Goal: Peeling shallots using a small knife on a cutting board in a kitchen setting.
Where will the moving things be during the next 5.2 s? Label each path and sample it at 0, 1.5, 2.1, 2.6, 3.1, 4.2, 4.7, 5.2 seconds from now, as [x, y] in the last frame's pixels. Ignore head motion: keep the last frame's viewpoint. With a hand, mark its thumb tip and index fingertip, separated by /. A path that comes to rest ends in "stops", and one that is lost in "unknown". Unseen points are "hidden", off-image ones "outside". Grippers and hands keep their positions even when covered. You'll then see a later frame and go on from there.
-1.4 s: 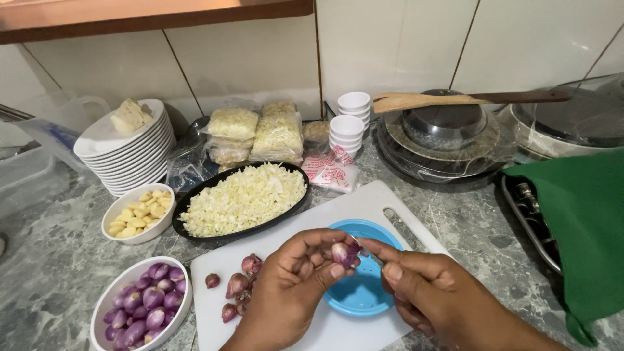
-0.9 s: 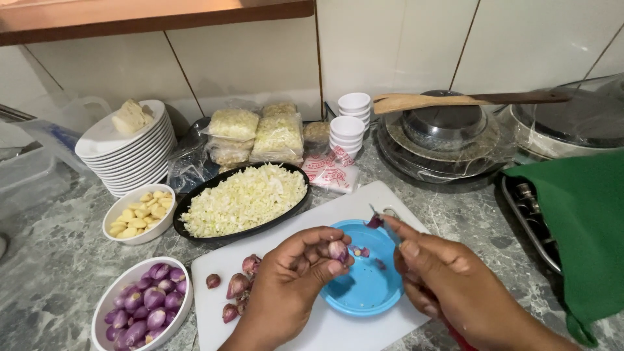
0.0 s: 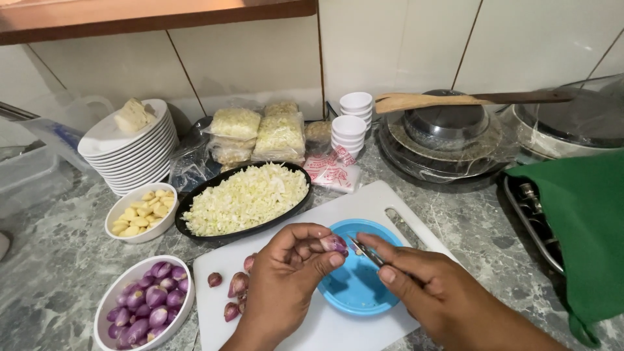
small paring knife: [370, 253] [368, 261] [373, 256] [377, 250] [380, 241] [385, 229] [370, 254] [364, 279]
small purple shallot: [333, 245] [348, 258] [349, 255] [345, 253] [344, 254] [327, 238] [333, 241] [346, 256]
left hand: [339, 259]/[328, 235] [349, 273]/[344, 244] [347, 268]/[346, 241] [346, 264]/[347, 238] [350, 272]/[348, 239] [328, 242]/[336, 224] [338, 256]/[332, 220] [353, 279]/[346, 240]
right hand: [382, 274]/[360, 239] [384, 281]/[355, 249] [388, 272]/[360, 247] [393, 264]/[363, 241] [396, 259]/[370, 232] [400, 251]/[375, 223] [382, 273]/[367, 231] [376, 298]/[355, 244]

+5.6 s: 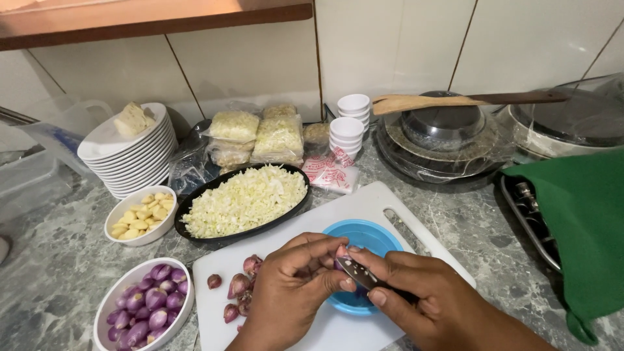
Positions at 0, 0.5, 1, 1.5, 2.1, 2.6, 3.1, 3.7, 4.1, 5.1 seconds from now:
small paring knife: [360, 274] [360, 268] [373, 253] [366, 255] [359, 276] [363, 267] [365, 263] [374, 252] [377, 248] [372, 246]
small purple shallot: [342, 256] [343, 259] [344, 257] [337, 248] [342, 258] [345, 262] [345, 256] [343, 258] [341, 252] [332, 243]
left hand: [352, 280]/[347, 242] [353, 279]/[347, 243] [348, 274]/[346, 242] [342, 266]/[332, 231] [349, 280]/[340, 250] [352, 279]/[343, 251] [354, 277]/[353, 241] [350, 273]/[348, 245] [345, 267]/[345, 241] [325, 245]/[324, 219]
right hand: [376, 290]/[350, 248] [376, 285]/[352, 249] [389, 275]/[362, 245] [380, 270]/[362, 230] [375, 293]/[349, 248] [377, 287]/[353, 252] [381, 282]/[355, 248] [391, 271]/[364, 240] [393, 267]/[365, 236] [386, 268]/[376, 245]

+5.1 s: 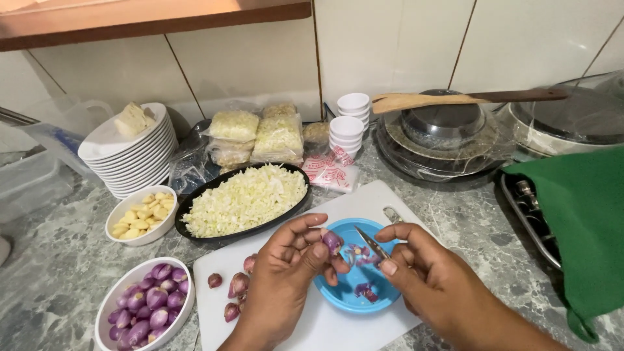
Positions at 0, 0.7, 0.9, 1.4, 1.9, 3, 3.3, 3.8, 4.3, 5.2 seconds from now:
small paring knife: [372, 245] [381, 251] [386, 246] [391, 242] [392, 239] [389, 237] [387, 239] [387, 242] [384, 244] hidden
small purple shallot: [331, 242] [308, 229] [207, 247] hidden hidden hidden hidden hidden hidden hidden
reddish shallot: hidden hidden [274, 279] [274, 279] [274, 279] [274, 279] [274, 279] [277, 279] [281, 279] [276, 230]
left hand: [325, 244]/[324, 218] [312, 238]/[304, 231] [217, 257]/[210, 250] [100, 273]/[112, 269] [355, 267]/[324, 275] [118, 295]/[122, 295] [207, 284]/[213, 285] [330, 255]/[344, 257] [265, 278]/[268, 287] [272, 240]/[278, 229]
right hand: [386, 267]/[377, 244] [391, 272]/[374, 229] [393, 266]/[378, 222] [396, 261]/[384, 220] [398, 261]/[387, 215] [396, 259]/[386, 213] [393, 263]/[383, 219] [392, 265]/[385, 216] [388, 268]/[380, 216] unknown

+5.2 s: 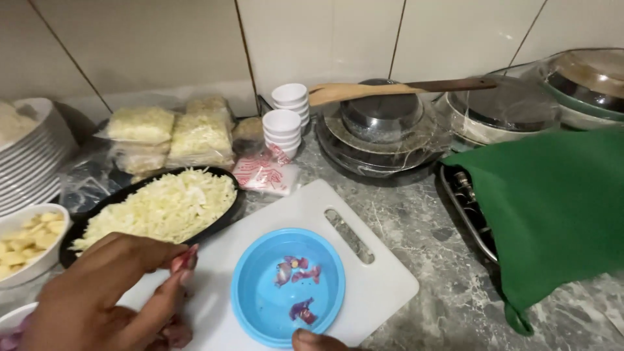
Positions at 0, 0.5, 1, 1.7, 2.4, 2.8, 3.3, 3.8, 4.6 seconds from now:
small paring knife: hidden hidden hidden [307, 300] [294, 306] [290, 309] [293, 313] [298, 309] [303, 309]
reddish shallot: [184, 261] [176, 267] [183, 269] [262, 286] [274, 288] [274, 287] [277, 290] [270, 306] [266, 335]
left hand: [181, 274]/[190, 259] [179, 275]/[179, 259] [177, 281]/[182, 264] [266, 306]/[267, 272] [274, 324]/[271, 278] [277, 313]/[275, 265] [283, 310]/[272, 287] [274, 319]/[263, 317] [269, 346]/[272, 315]

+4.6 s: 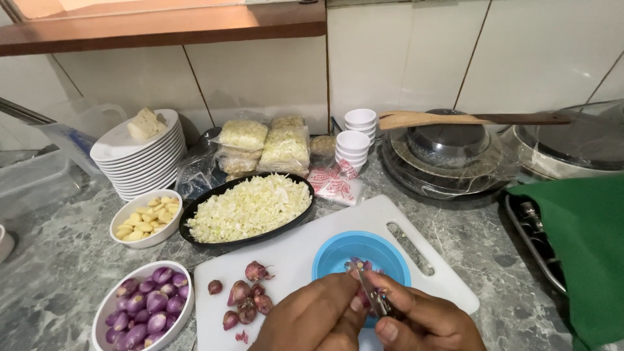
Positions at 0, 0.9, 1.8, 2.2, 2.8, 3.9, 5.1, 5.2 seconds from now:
small paring knife: [375, 295] [378, 317] [381, 292] [382, 285] [372, 263] [367, 273] [377, 253] [376, 256]
reddish shallot: [363, 296] [367, 290] [364, 287] [364, 284] [332, 250] [350, 269] [335, 253] [336, 253]
left hand: [364, 306]/[366, 284] [365, 304]/[362, 290] [366, 302]/[359, 284] [364, 295]/[356, 280] [329, 259]/[327, 240] [344, 276]/[346, 260] [337, 267]/[330, 237] [338, 269]/[331, 243]
right hand: [378, 325]/[368, 277] [380, 334]/[367, 279] [391, 312]/[374, 273] [398, 294]/[372, 283] [383, 271]/[378, 231] [384, 288]/[358, 261] [392, 270]/[369, 250] [389, 273]/[369, 257]

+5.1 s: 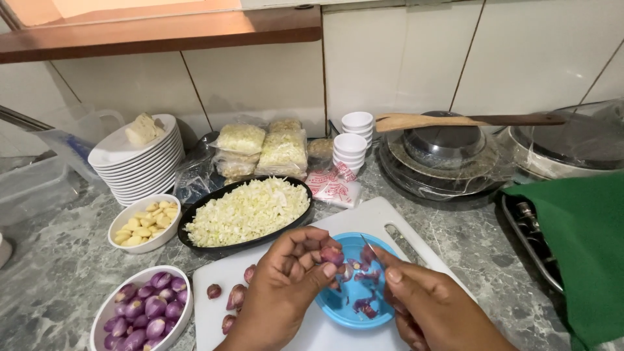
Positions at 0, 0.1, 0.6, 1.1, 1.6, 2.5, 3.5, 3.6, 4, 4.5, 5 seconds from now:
small paring knife: [373, 253] [372, 256] [359, 292] [363, 279] [369, 276] [356, 296] [359, 294] [365, 283] [379, 259] [357, 306] [360, 306]
reddish shallot: [331, 253] [332, 254] [345, 267] [351, 279] [344, 270] [345, 277] [343, 282] [359, 299] [342, 268] [346, 281] [349, 282]
left hand: [333, 268]/[326, 238] [335, 269]/[327, 244] [343, 281]/[341, 260] [351, 295]/[346, 267] [340, 277]/[341, 253] [345, 289]/[335, 275] [357, 294]/[350, 292] [366, 309]/[362, 310] [345, 281]/[337, 261] [346, 283]/[346, 265] [356, 295]/[355, 278]
right hand: [388, 269]/[365, 251] [385, 272]/[366, 258] [368, 312]/[358, 253] [376, 299]/[360, 259] [380, 295]/[363, 254] [372, 320]/[359, 270] [367, 317]/[361, 272] [372, 306]/[364, 265] [386, 278]/[373, 240] [363, 322]/[355, 262] [366, 323]/[357, 257]

